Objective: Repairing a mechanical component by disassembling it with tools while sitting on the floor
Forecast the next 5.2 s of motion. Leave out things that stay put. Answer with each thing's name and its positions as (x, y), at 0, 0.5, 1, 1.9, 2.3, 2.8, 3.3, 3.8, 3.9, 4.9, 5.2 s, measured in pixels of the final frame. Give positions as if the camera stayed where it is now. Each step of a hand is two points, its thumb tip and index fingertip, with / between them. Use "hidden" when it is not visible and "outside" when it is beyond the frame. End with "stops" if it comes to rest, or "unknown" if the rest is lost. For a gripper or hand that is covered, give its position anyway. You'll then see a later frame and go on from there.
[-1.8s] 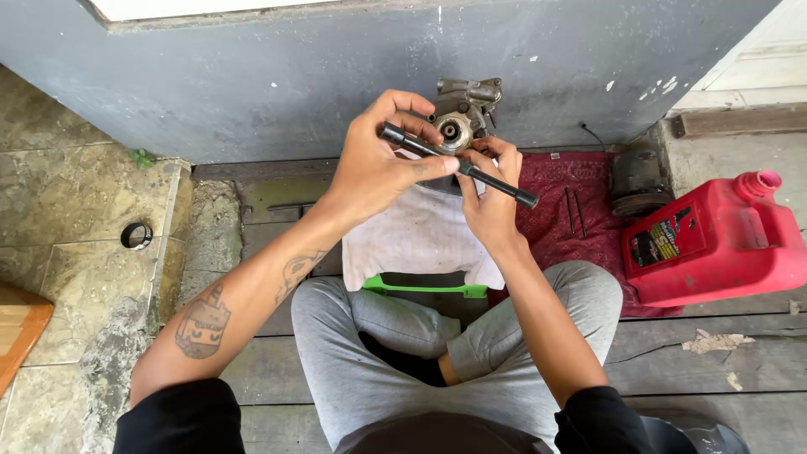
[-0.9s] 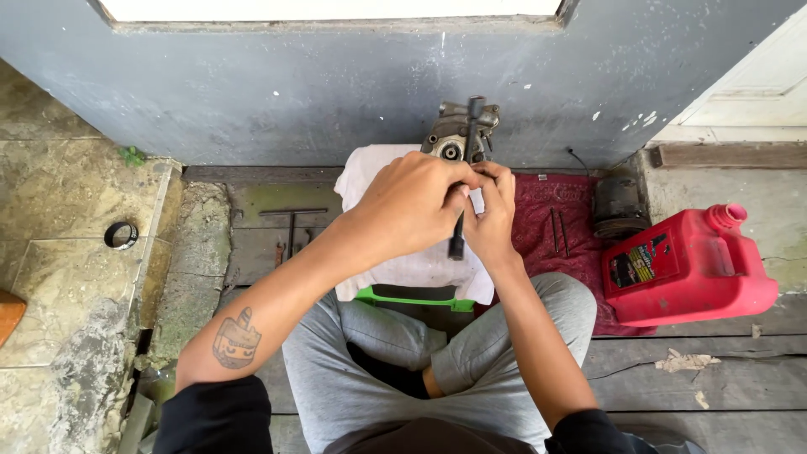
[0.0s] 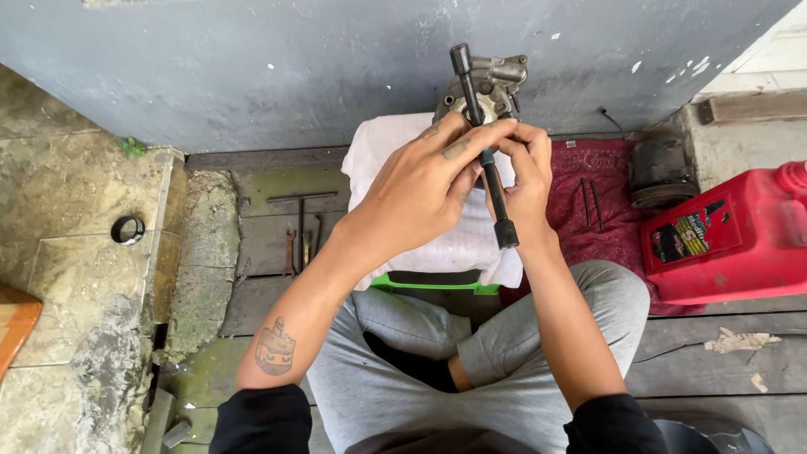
left hand: (471, 164)/(513, 125) (469, 156)/(506, 106) (477, 151)/(504, 105) (492, 154)/(528, 156) (475, 170)/(459, 145) (482, 162)/(484, 116) (489, 159)/(489, 117) (498, 160)/(485, 143) (498, 156)/(483, 143) (483, 168)/(490, 145) (485, 161)/(474, 141)

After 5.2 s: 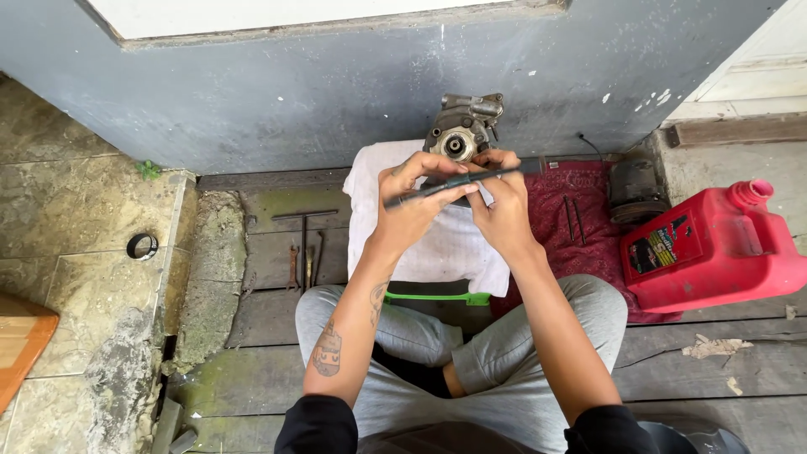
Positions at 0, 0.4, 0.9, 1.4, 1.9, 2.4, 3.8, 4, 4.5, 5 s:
black Y-shaped socket wrench: (459, 182) (458, 182) (466, 177) (461, 181) (458, 171) (450, 165) (380, 138) (385, 144) (367, 143) (381, 174)
left hand: (469, 186)/(459, 170) (474, 186)/(475, 170) (475, 181)/(473, 154) (477, 188)/(476, 177) (463, 174)/(470, 166) (463, 166)/(466, 159) (406, 158)/(402, 140) (405, 157)/(395, 138) (386, 163)/(374, 158) (388, 187)/(378, 186)
right hand: (465, 180)/(459, 167) (468, 179)/(469, 167) (466, 177)/(464, 173) (463, 175)/(458, 168) (463, 173)/(461, 162) (462, 167)/(460, 158) (430, 195)/(429, 169) (433, 196)/(429, 170) (443, 193)/(439, 175) (453, 191)/(452, 173)

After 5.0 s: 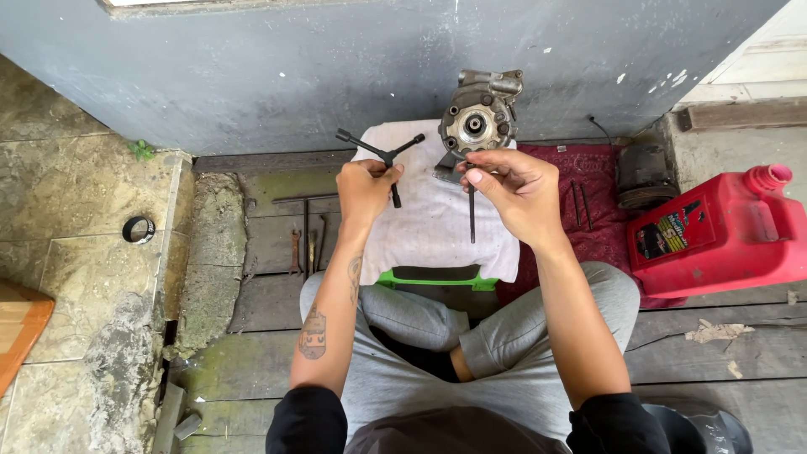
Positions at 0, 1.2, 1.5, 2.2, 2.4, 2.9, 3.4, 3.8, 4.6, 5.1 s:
long dark bolt: (472, 206) (441, 183) (451, 194) (451, 192) (452, 193) (451, 189) (445, 187) (446, 190) (442, 182) (465, 177)
left hand: (395, 170)/(384, 169) (451, 195)/(443, 170) (433, 189)/(425, 166) (416, 177)/(413, 190) (411, 178)/(407, 206) (414, 187)/(412, 184) (407, 182)/(405, 174) (408, 188)/(405, 177) (411, 176)/(402, 157) (461, 194)/(458, 171)
right hand: (469, 175)/(467, 156) (443, 204)/(443, 173) (462, 206)/(454, 190) (482, 206)/(476, 195) (490, 199)/(486, 190) (485, 200)/(485, 190) (481, 197)/(481, 187) (480, 199)/(480, 190) (465, 200)/(470, 189) (462, 189)/(465, 178)

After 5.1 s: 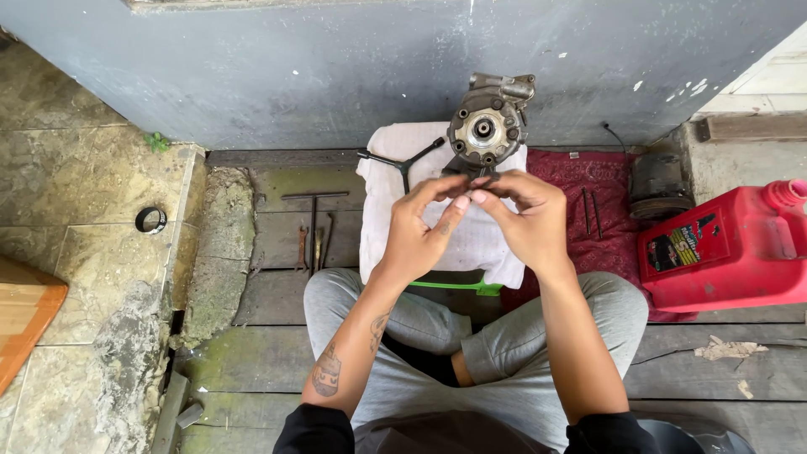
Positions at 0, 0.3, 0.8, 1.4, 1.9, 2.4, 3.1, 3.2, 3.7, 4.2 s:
long dark bolt: (474, 184) (472, 197) (465, 194) (468, 192) (481, 202) (453, 198) (457, 185) (458, 185) (471, 196) (467, 191)
left hand: (470, 201)/(468, 178) (464, 211)/(463, 198) (436, 196)/(429, 180) (440, 200)/(434, 191) (472, 222)/(478, 210) (435, 189)/(437, 174) (412, 179)/(416, 158) (414, 182)/(417, 160) (438, 213)/(435, 193) (424, 198)/(426, 182)
right hand: (471, 195)/(475, 185) (490, 192)/(499, 178) (486, 208)/(495, 193) (509, 186)/(516, 175) (485, 187)/(494, 170) (474, 204)/(465, 195) (506, 195)/(505, 184) (509, 193)/(508, 182) (514, 193)/(522, 178) (518, 191)/(521, 181)

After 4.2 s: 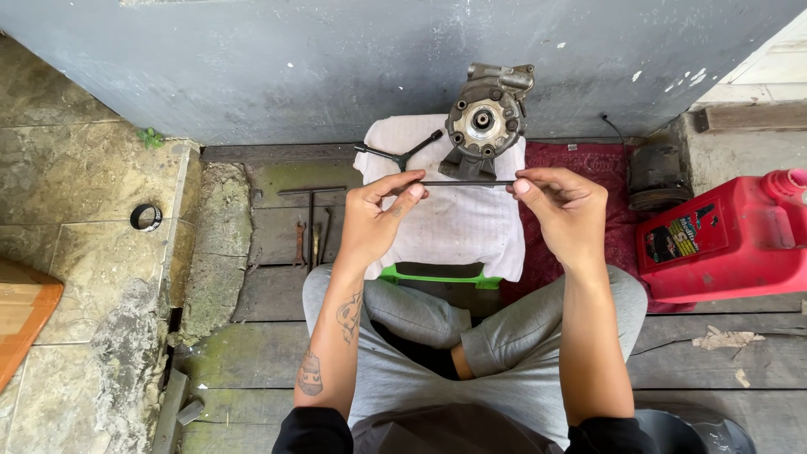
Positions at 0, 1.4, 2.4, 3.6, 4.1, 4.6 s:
long dark bolt: (467, 183) (464, 198) (463, 187) (470, 198) (479, 203) (475, 223)
left hand: (423, 191)/(425, 175) (417, 177)/(414, 223) (422, 187)/(411, 165) (463, 213)/(466, 199) (457, 210)/(452, 196) (478, 219)/(467, 180)
right hand: (518, 183)/(522, 173) (519, 189)/(515, 204) (504, 207)/(515, 195) (472, 223)/(477, 196) (509, 210)/(509, 202) (481, 236)/(479, 221)

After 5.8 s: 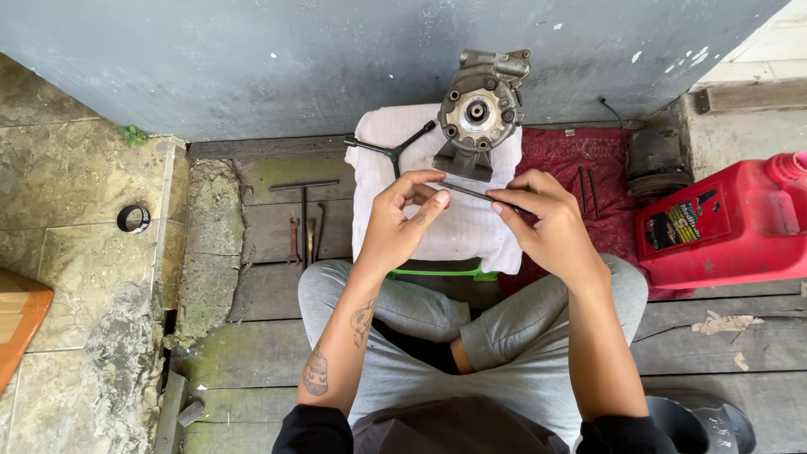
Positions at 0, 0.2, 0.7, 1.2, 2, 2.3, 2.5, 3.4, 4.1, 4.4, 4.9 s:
long dark bolt: (477, 194) (476, 198) (472, 204) (467, 206) (529, 198) (618, 176) (620, 161) (587, 186) (587, 182) (586, 179) (585, 168)
left hand: (447, 199)/(445, 175) (440, 203)/(442, 190) (465, 237)/(465, 228) (454, 213)/(452, 197) (459, 210)/(458, 190) (455, 214)/(455, 197) (455, 217)/(454, 198) (454, 214)/(454, 195) (452, 212)/(451, 194) (452, 213)/(452, 194) (449, 219)/(448, 198)
right hand: (496, 204)/(489, 196) (488, 203)/(482, 186) (468, 196)/(485, 173) (462, 213)/(454, 204) (532, 208)/(531, 201) (617, 197)/(624, 190) (618, 179)/(624, 171) (573, 202)/(575, 200) (570, 196)/(579, 195) (568, 140)/(573, 137) (488, 138)/(482, 140)

